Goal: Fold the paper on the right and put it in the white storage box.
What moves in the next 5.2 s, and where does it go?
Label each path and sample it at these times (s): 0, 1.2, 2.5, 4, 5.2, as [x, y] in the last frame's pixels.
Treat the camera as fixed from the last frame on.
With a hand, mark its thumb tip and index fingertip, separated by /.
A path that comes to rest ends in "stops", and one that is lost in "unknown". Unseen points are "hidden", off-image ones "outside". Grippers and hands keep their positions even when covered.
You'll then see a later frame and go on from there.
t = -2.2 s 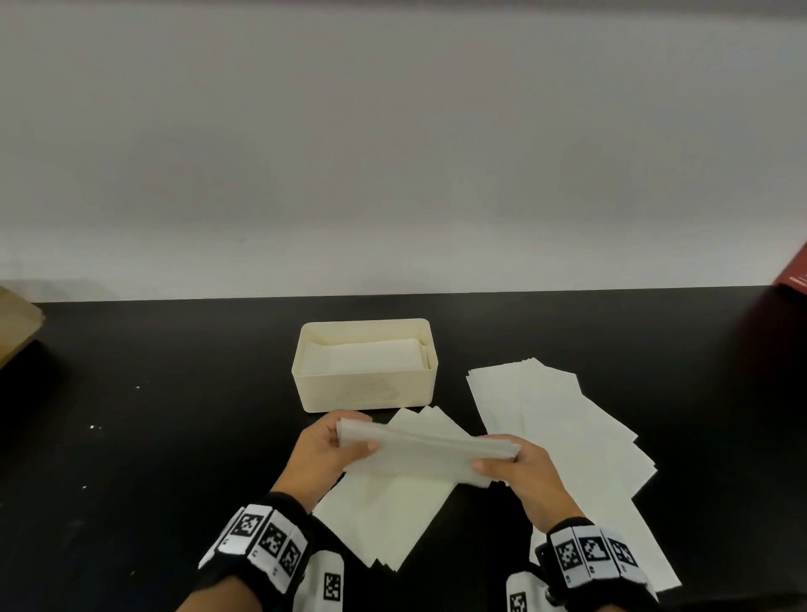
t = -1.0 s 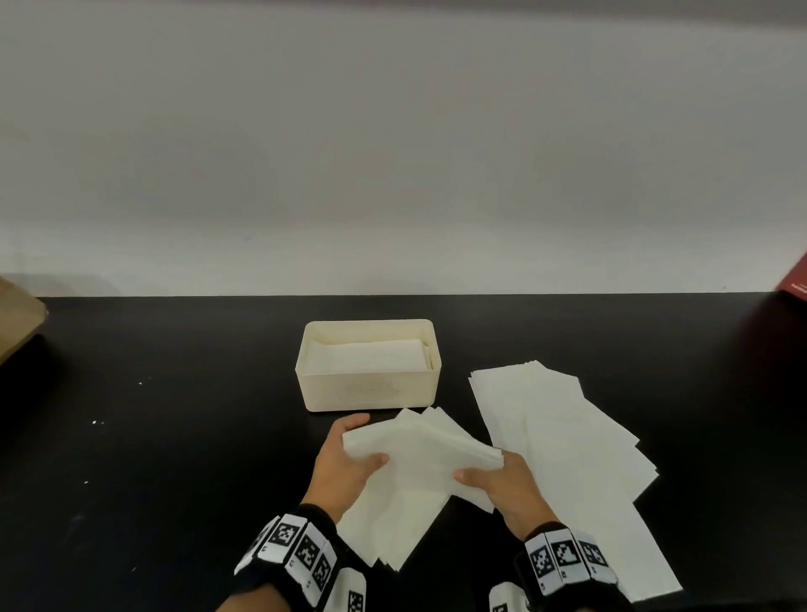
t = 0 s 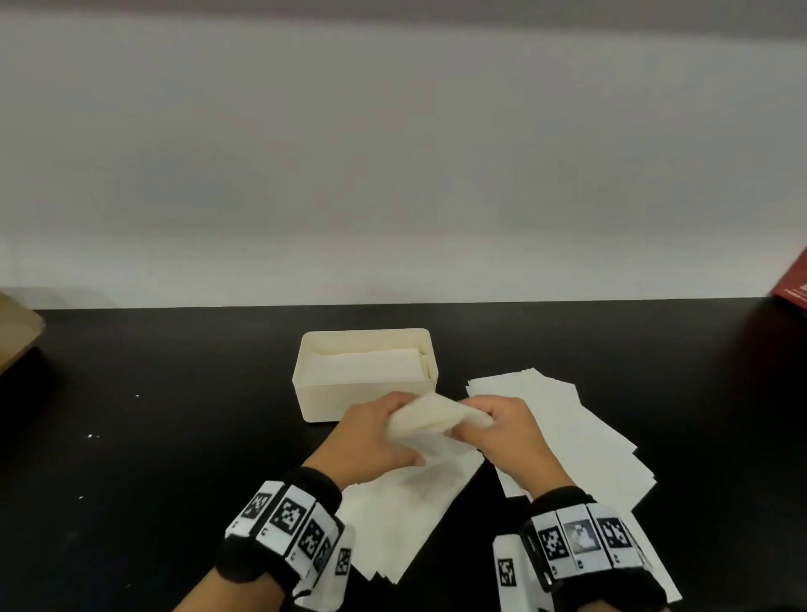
white folded paper sheets: [435, 423] [419, 464] [366, 368] stops
white folded paper sheets: [397, 511] [397, 511] [397, 511] [406, 506] [418, 500]
left hand: [425, 454]/[424, 395] [382, 480]/[370, 451] [315, 363]/[316, 370] [386, 519]/[348, 475] [383, 502]/[381, 453]
right hand: [441, 426]/[442, 413] [457, 482]/[462, 455] [407, 356]/[418, 341] [447, 464]/[456, 445] [448, 462]/[453, 448]

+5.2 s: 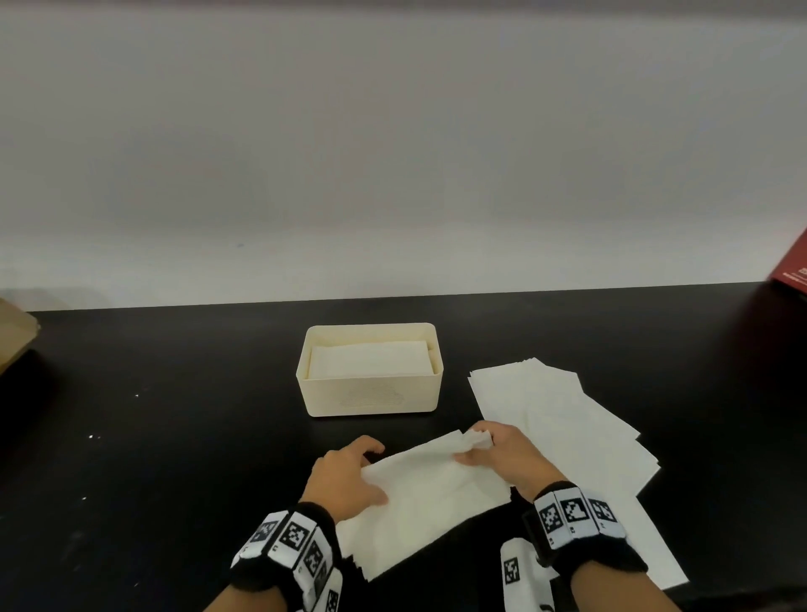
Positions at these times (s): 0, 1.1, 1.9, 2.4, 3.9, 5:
white folded paper sheets: [422, 492] [420, 457] [402, 370] [378, 352] [376, 357] [373, 363]
left hand: [388, 495]/[385, 446] [388, 466]/[372, 424] [362, 372]/[352, 355] [340, 348]/[322, 322] [322, 357]/[314, 334] [317, 349]/[324, 337]
right hand: [453, 453]/[458, 439] [453, 478]/[455, 445] [436, 365]/[442, 349] [402, 345]/[409, 317] [415, 353]/[423, 320] [417, 345]/[410, 357]

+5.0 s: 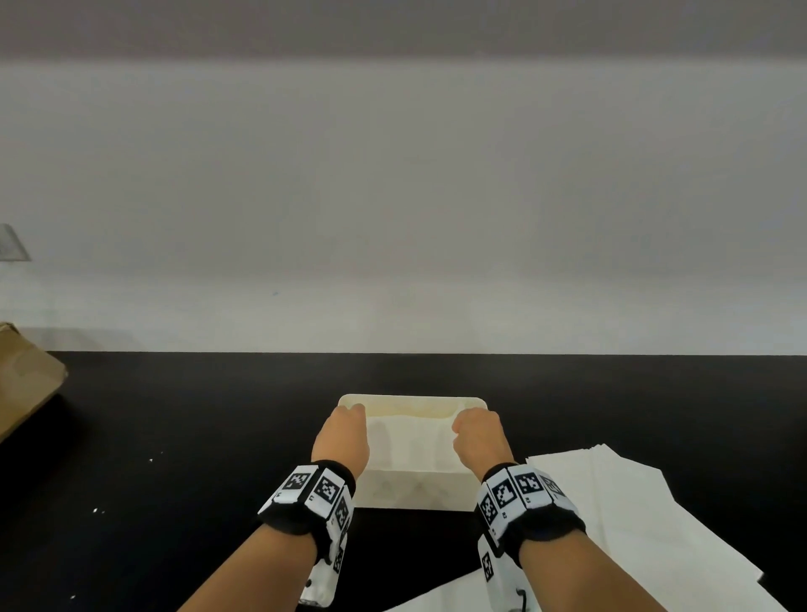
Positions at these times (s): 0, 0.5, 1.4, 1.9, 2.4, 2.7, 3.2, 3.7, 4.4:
white folded paper sheet: [454, 597] [454, 597] outside [437, 446] [418, 440] [416, 442] [398, 439] stops
white folded paper sheets: [662, 568] [662, 568] [662, 568] [662, 568] [662, 568] [662, 568] [662, 568] outside outside
left hand: [349, 427]/[357, 410] [373, 414]/[374, 401] outside [384, 452]/[365, 424] [353, 428]/[357, 405] [351, 426]/[360, 412] [477, 463]/[479, 450] outside/[583, 608] outside/[594, 604]
right hand: [465, 427]/[458, 442] [482, 429]/[476, 409] outside/[549, 572] [512, 449]/[517, 440] [479, 420]/[480, 405] [477, 426]/[471, 417] [601, 506]/[611, 492] outside outside

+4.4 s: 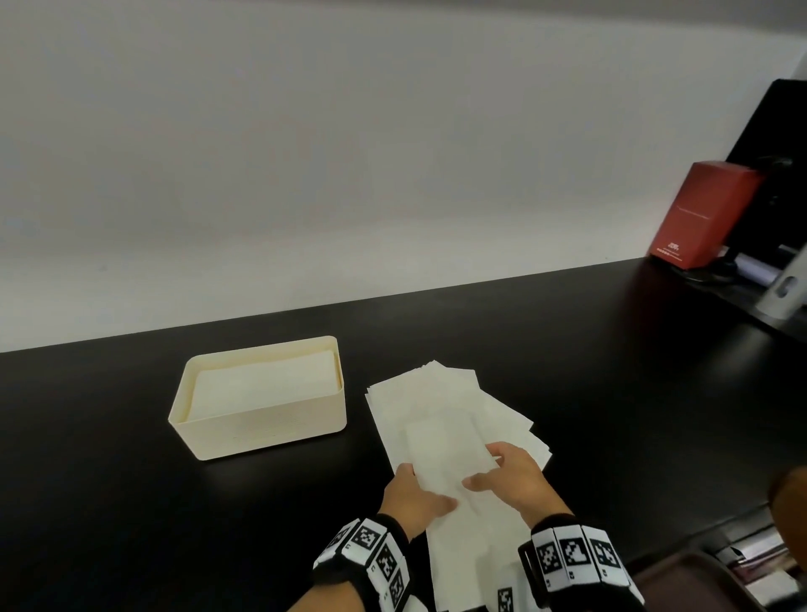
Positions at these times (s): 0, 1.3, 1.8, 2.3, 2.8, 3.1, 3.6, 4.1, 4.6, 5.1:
white folded paper sheets: [456, 480] [238, 341] [250, 357] [248, 358] [257, 364] [263, 365] [267, 362] [266, 371] [279, 367] [280, 380]
left hand: [459, 502]/[429, 472] [204, 356]/[191, 345] [225, 364]/[194, 339] [214, 369]/[197, 345] [230, 364]/[209, 344] [222, 373]/[200, 341] [228, 367]/[217, 348] [226, 376]/[200, 345] [240, 379]/[214, 351] [198, 378]/[185, 348]
right hand: [464, 488]/[475, 460] [305, 320]/[306, 314] [289, 369]/[295, 338] [294, 362]/[298, 325] [297, 363]/[289, 343] [309, 366]/[306, 335] [301, 366]/[288, 352] [288, 386]/[289, 358] [294, 385]/[299, 354] [320, 357]/[322, 325]

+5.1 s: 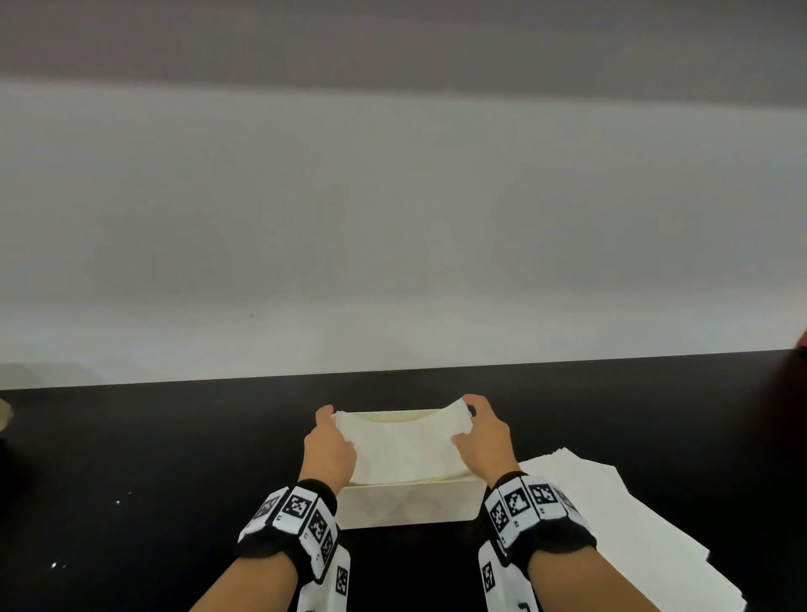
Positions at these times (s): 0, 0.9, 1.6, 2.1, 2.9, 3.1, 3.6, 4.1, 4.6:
white folded paper sheets: [403, 448] [383, 454] stops
white folded paper sheets: hidden [619, 594] [623, 584] [631, 557] [633, 583] [634, 589] [629, 582] [661, 563] [648, 579]
left hand: [342, 440]/[329, 405] [509, 470]/[510, 454] [593, 538]/[555, 506] [588, 489]/[563, 517] [576, 574]/[580, 569] [594, 569]/[591, 574] [600, 569]/[584, 551] [586, 508]/[592, 505] [558, 545]/[551, 516]
right hand: [462, 434]/[461, 397] [607, 529]/[618, 509] outside/[645, 572] [649, 538]/[666, 532] [645, 539]/[647, 552] [626, 572]/[648, 565] [613, 573]/[646, 546] [668, 561]/[680, 554] [676, 586]/[672, 563]

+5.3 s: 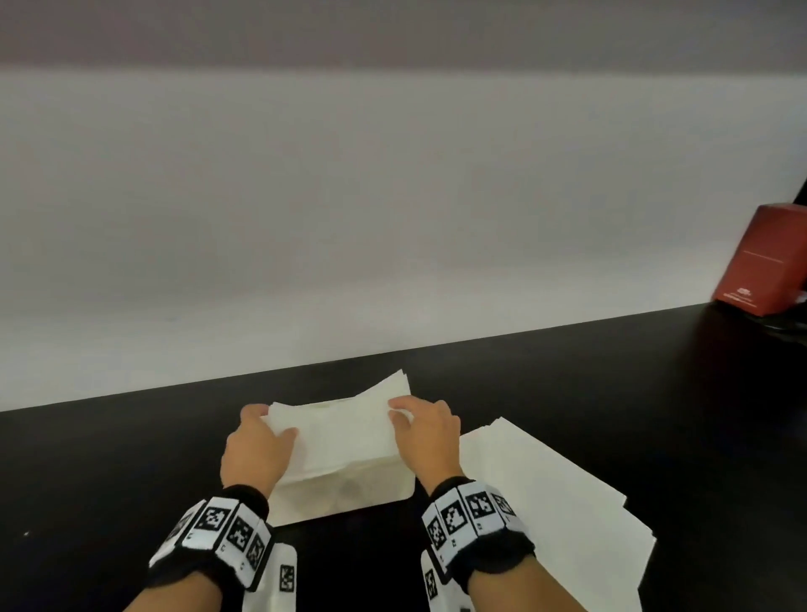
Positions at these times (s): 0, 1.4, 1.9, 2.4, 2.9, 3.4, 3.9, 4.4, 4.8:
white folded paper sheets: [340, 433] [313, 465] [313, 465] [313, 465] [313, 465] [313, 465] [313, 465] hidden hidden
white folded paper sheets: [477, 454] [478, 512] [465, 521] [477, 487] [465, 545] [441, 532] [440, 541] [356, 424] [320, 438]
left hand: [292, 427]/[266, 411] [410, 425]/[398, 398] [396, 447]/[387, 419] [439, 472]/[398, 397] [418, 531]/[418, 520] [390, 534]/[385, 520] [398, 548]/[392, 513] [308, 433]/[291, 413] [265, 429]/[243, 407]
right hand: [397, 405]/[390, 393] [509, 513]/[514, 502] [491, 519]/[499, 513] [522, 493]/[520, 492] [521, 545]/[518, 530] [498, 538]/[496, 514] [486, 555]/[485, 536] [408, 414]/[409, 392] [384, 426]/[380, 393]

